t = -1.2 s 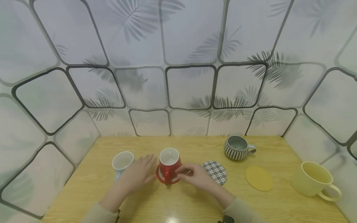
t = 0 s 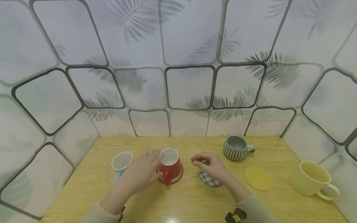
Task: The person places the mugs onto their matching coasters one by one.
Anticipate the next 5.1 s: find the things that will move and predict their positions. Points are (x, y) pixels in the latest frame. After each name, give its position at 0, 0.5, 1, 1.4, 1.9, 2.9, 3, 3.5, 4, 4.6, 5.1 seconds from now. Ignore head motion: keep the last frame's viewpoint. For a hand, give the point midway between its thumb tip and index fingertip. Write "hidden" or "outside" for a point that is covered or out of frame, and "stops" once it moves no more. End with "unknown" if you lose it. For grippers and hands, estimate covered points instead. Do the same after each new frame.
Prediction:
left hand: (163, 163) (171, 168) (181, 174) (185, 178) (190, 179) (197, 179) (197, 179) unknown
right hand: (192, 161) (199, 160) (207, 158) (214, 157) (222, 156) (238, 153) (240, 153) (245, 153) (248, 153) (250, 152) (253, 153)

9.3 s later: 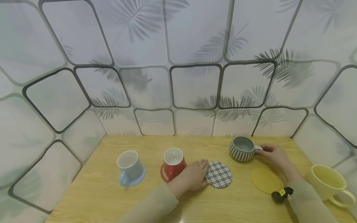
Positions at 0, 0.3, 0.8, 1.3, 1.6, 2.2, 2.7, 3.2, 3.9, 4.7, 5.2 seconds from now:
black-and-white striped mug: (242, 149) (242, 149) (242, 149) (242, 148) (241, 150) (240, 151) (236, 155) (233, 158) (228, 162) (222, 166) (221, 167)
right hand: (255, 150) (255, 151) (256, 151) (257, 151) (256, 152) (256, 156) (252, 161) (248, 164) (242, 168) (236, 173) (228, 178)

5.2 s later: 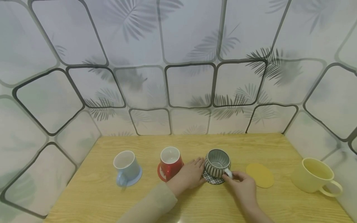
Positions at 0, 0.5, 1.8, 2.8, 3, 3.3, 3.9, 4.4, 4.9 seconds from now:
left hand: (205, 170) (205, 170) (205, 170) (204, 171) (203, 172) (203, 174) (202, 180) (202, 178) (205, 177)
right hand: (224, 174) (219, 177) (215, 180) (218, 182) (218, 183) (218, 183) (220, 184) (226, 180) (233, 176)

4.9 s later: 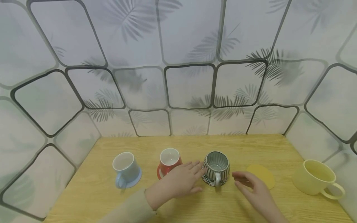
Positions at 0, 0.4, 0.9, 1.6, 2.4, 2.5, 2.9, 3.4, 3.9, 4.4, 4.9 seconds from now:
left hand: (205, 179) (209, 179) (215, 180) (224, 181) (232, 184) (234, 185) (238, 187) unknown
right hand: (233, 177) (239, 175) (248, 171) (262, 167) (276, 169) (278, 169) (285, 169) (293, 169) (301, 172) (316, 176) (323, 176)

